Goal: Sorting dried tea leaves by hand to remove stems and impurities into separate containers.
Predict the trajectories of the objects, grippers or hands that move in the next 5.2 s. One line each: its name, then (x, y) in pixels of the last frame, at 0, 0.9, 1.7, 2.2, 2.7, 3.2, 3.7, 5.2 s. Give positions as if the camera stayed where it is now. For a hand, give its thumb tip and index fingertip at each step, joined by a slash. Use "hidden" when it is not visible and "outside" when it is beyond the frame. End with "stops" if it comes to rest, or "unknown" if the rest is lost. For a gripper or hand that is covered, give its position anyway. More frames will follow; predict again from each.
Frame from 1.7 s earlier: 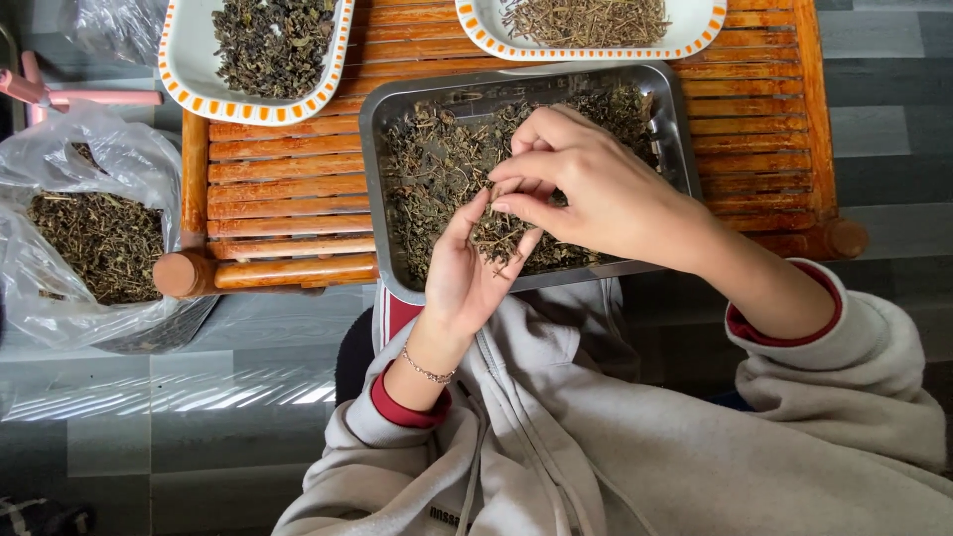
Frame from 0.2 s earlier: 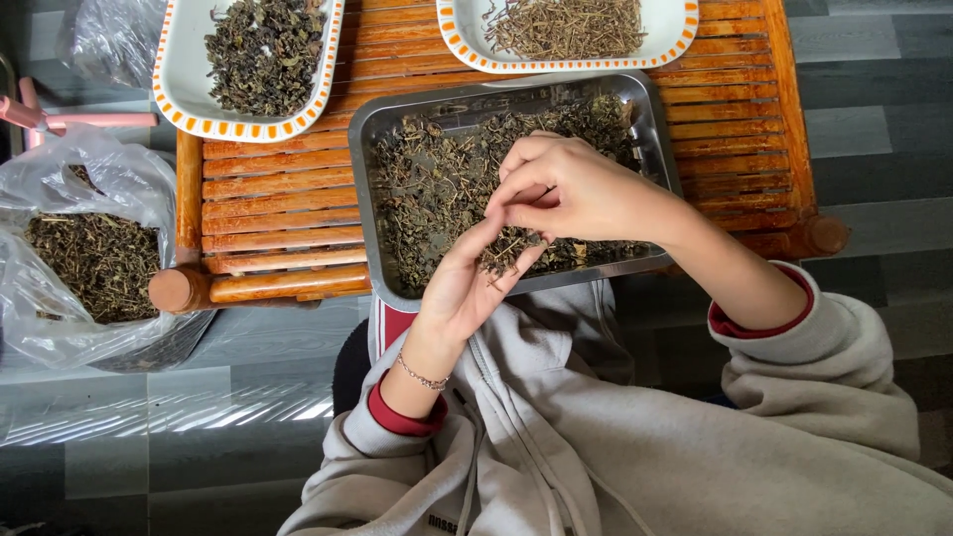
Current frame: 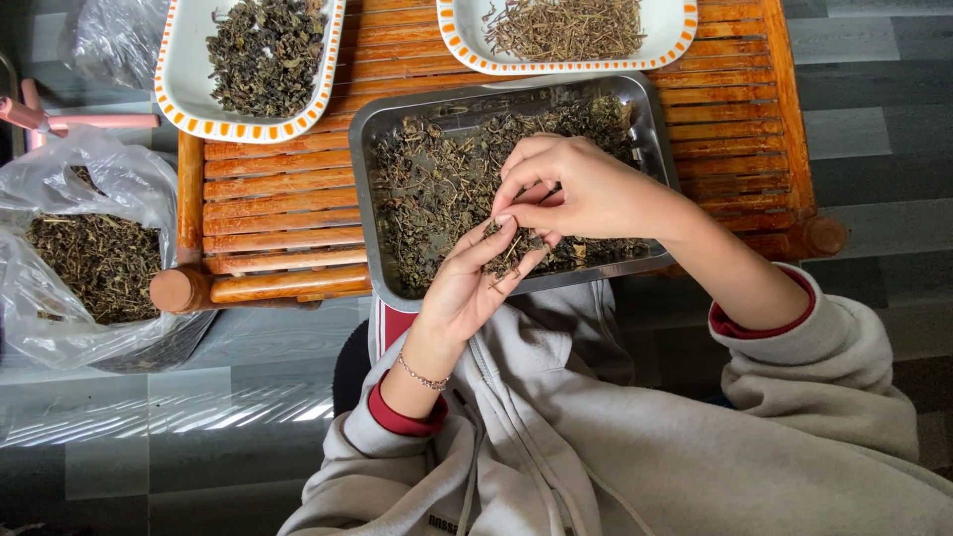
handful of dried tea leaves: (511, 249) (497, 240) (494, 241) (490, 235) (484, 236) (479, 232) (478, 228) (486, 245)
left hand: (509, 217)/(532, 211) (497, 212)/(512, 184) (498, 211)/(517, 185) (486, 204)/(518, 177) (478, 201)/(516, 175) (462, 198)/(503, 167) (456, 192)/(499, 156) (476, 206)/(507, 195)
right hand: (510, 219)/(501, 218) (516, 193)/(519, 186) (526, 188)/(530, 183) (542, 67)/(541, 74) (573, 26)/(558, 18) (517, 218)/(508, 205) (520, 210)/(510, 199) (505, 234)/(502, 232)

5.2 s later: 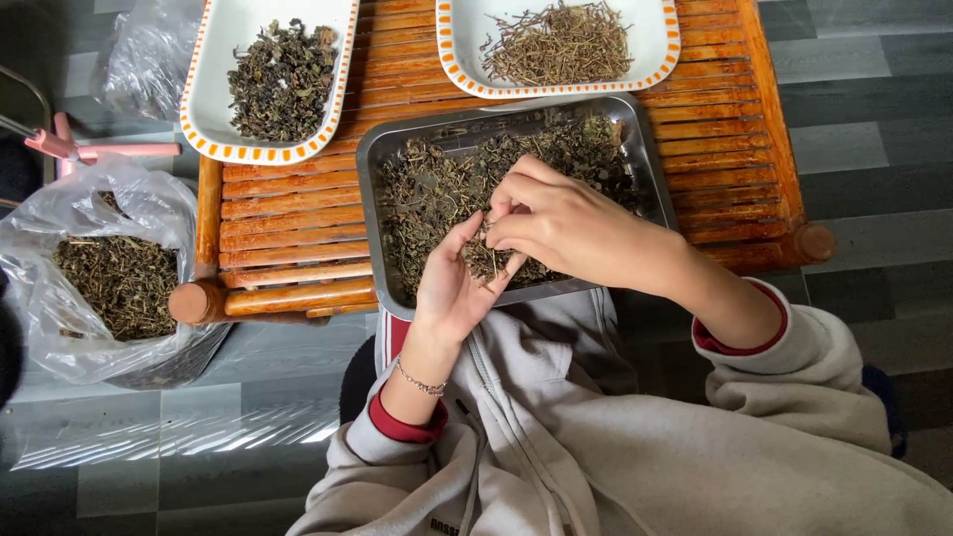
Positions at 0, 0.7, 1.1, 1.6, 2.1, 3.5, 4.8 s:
handful of dried tea leaves: (485, 256) (482, 243) (480, 242) (476, 239) (474, 235) (495, 253) (473, 239)
left hand: (475, 220)/(505, 209) (471, 219)/(504, 201) (467, 210)/(506, 183) (461, 208)/(499, 175) (462, 210)/(485, 180) (498, 217)/(515, 228) (466, 205)/(480, 210)
right hand: (502, 243)/(498, 241) (505, 202)/(503, 195) (518, 179)/(517, 173) (512, 170)/(509, 166) (500, 179)/(497, 179) (508, 201)/(518, 202) (549, 44)/(544, 55)

